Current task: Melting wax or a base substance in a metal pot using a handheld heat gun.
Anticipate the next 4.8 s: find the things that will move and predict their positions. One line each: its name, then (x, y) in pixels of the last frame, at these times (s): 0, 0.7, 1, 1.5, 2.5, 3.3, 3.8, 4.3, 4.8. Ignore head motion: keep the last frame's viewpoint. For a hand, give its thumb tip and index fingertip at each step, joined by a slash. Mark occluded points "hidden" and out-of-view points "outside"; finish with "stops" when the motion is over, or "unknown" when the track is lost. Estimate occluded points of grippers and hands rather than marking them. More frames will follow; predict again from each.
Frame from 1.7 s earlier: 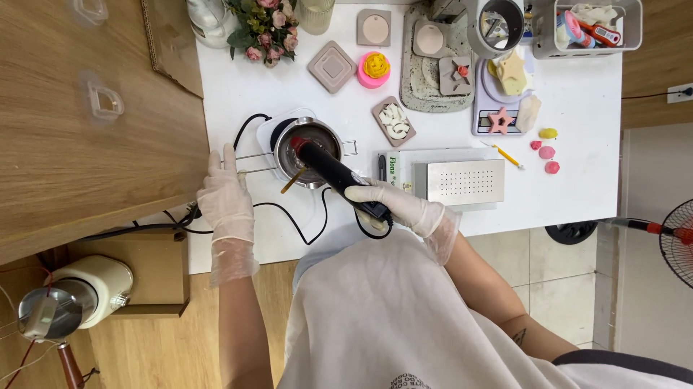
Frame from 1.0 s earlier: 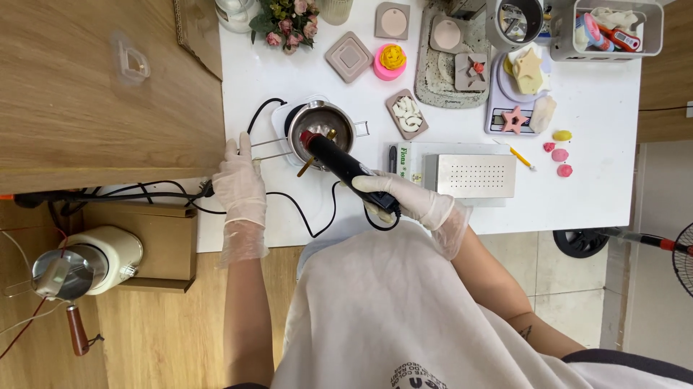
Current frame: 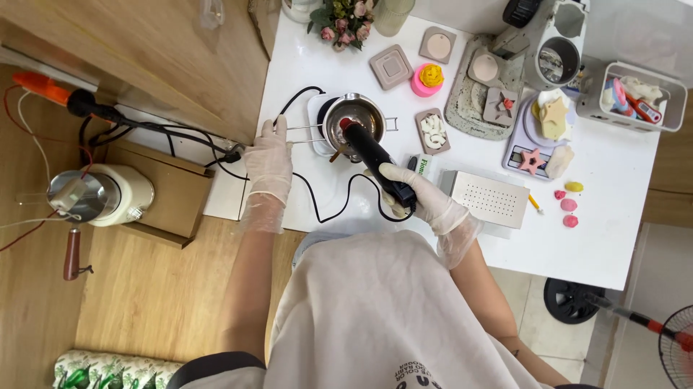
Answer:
black heat gun with red nozzle: (376, 160) (370, 173) (380, 170) (388, 157) (370, 150) (356, 150) (353, 153) (361, 150) (393, 162)
steel melting pot with wire handle: (353, 125) (348, 128) (340, 116) (336, 114) (339, 116) (342, 113) stops
left hand: (289, 147)/(278, 117) (299, 148)/(290, 136) (330, 168)/(313, 166) (348, 166)/(354, 170) (365, 176)/(362, 174) (373, 186)/(365, 171) (375, 188)/(366, 179) (377, 188)/(371, 176) (362, 192)/(359, 185)
right hand: (383, 167)/(365, 178) (380, 176)/(360, 185) (389, 173)/(369, 182) (396, 157)/(375, 166) (373, 147)/(359, 160) (358, 145)/(350, 156) (354, 147)/(346, 158) (365, 146)/(356, 158) (400, 165)/(384, 172)

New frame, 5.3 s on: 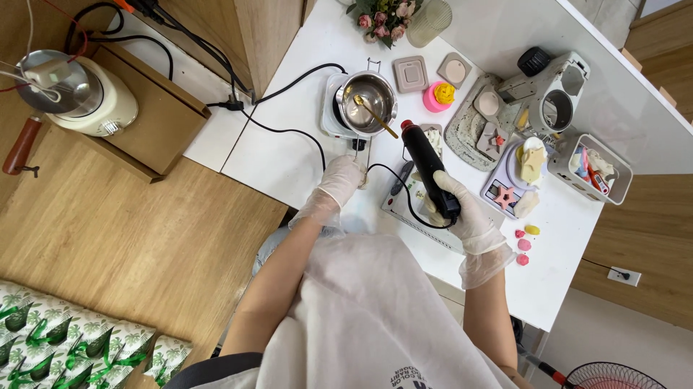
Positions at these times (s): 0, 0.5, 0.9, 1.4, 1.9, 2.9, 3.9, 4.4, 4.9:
black heat gun with red nozzle: (430, 170) (424, 175) (425, 174) (423, 173) (421, 171) (424, 165) (423, 165) (426, 163) (427, 154)
right hand: (440, 174)/(415, 179) (437, 183)/(416, 194) (438, 181)/(412, 185) (435, 180)/(430, 206) (435, 177)/(414, 187) (437, 173)/(409, 178) (434, 170)/(408, 176) (436, 168)/(408, 172) (444, 155)/(411, 162)

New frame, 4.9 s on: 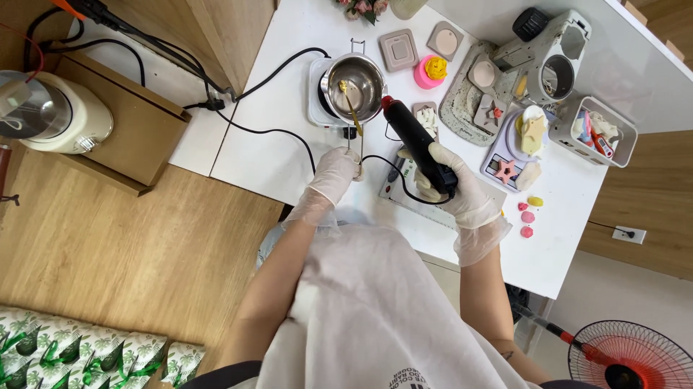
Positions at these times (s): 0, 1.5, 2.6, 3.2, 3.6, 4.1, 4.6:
black heat gun with red nozzle: (419, 146) (412, 137) (413, 116) (416, 114) (417, 118) (420, 134) (434, 129)
right hand: (436, 146)/(403, 155) (425, 137)/(400, 147) (413, 125)/(423, 142) (415, 120)/(423, 137) (418, 122)/(423, 140) (420, 140)/(423, 151) (434, 140)/(432, 148)

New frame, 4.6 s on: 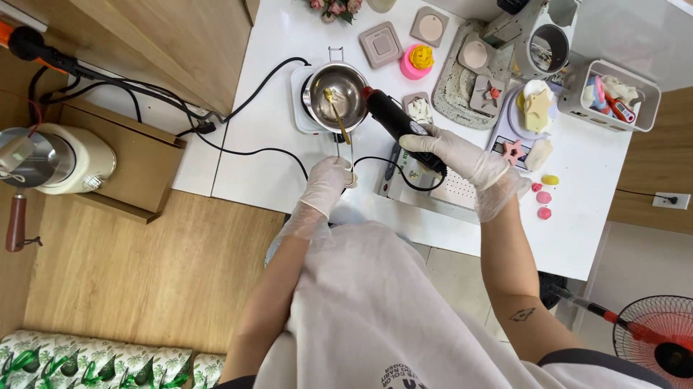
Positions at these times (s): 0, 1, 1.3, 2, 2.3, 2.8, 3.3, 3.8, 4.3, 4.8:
black heat gun with red nozzle: (404, 130) (424, 132) (421, 140) (392, 133) (379, 133) (374, 135) (380, 135) (379, 132) (380, 126) (383, 122)
left hand: (354, 175)/(349, 169) (315, 156)/(320, 163) (277, 125)/(271, 131) (261, 76)/(265, 75) (268, 71)/(270, 71) (266, 74)/(270, 71) (265, 72)/(268, 69) (260, 73)/(265, 71) stops
right hand: (403, 141)/(407, 148) (433, 147)/(424, 144) (433, 155)/(421, 148) (404, 148)/(394, 151) (392, 149)/(384, 154) (388, 149)/(382, 153) (392, 147)/(387, 154) (394, 143)/(384, 147) (392, 137)/(381, 148) (394, 130)/(381, 140)

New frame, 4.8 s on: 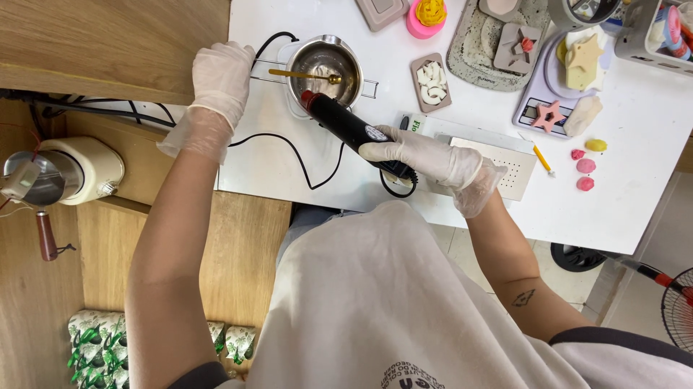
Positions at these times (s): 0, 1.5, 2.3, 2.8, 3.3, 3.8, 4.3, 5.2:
black heat gun with red nozzle: (354, 133) (355, 105) (354, 125) (354, 125) (356, 123) (356, 124) (364, 128) (363, 123)
left hand: (234, 64)/(238, 61) (227, 67)/(233, 65) (229, 70)/(232, 68) (227, 69)/(232, 69) (229, 68)/(232, 67) (232, 65)/(231, 68) (226, 62)/(233, 56) (234, 36)/(242, 32)
right hand: (362, 149)/(359, 148) (356, 108)/(361, 125) (359, 134)/(367, 150) (359, 132)/(365, 148) (361, 130)/(368, 146) (361, 132)/(370, 150) (372, 135)/(377, 148) (371, 134)/(378, 150)

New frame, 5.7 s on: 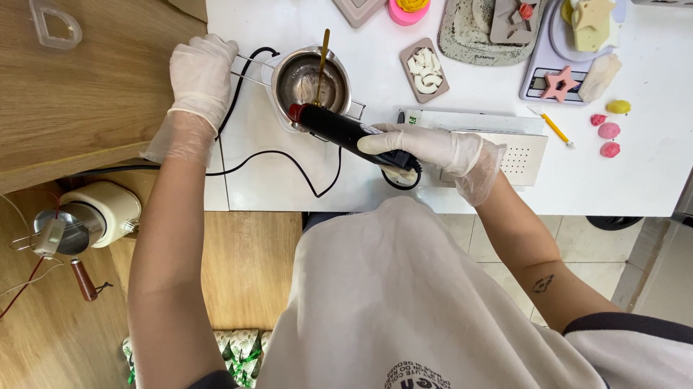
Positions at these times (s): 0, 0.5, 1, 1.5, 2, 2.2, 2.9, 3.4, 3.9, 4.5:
black heat gun with red nozzle: (350, 134) (348, 133) (344, 124) (359, 144) (356, 160) (356, 151) (353, 169) (355, 187) (275, 221) (240, 191)
steel melting pot with wire handle: (311, 86) (311, 86) (312, 86) (314, 86) (312, 85) (312, 81) (301, 81) (290, 90) (276, 113) (276, 113)
left hand: (216, 58)/(222, 54) (214, 58)/(222, 54) (216, 61)/(224, 56) (218, 64)/(225, 58) (215, 67)/(222, 63) (214, 75)/(222, 71) (245, 135)/(244, 123) (257, 144)/(249, 133) (262, 240)/(256, 235) (287, 232)/(283, 228)
right hand: (361, 144)/(372, 159) (361, 140)/(369, 157) (359, 131)/(369, 148) (373, 150)/(378, 165) (372, 167)/(381, 182) (369, 163)/(375, 177) (374, 201)/(344, 184) (377, 235)/(350, 202) (312, 254)/(298, 235) (264, 212)/(267, 184)

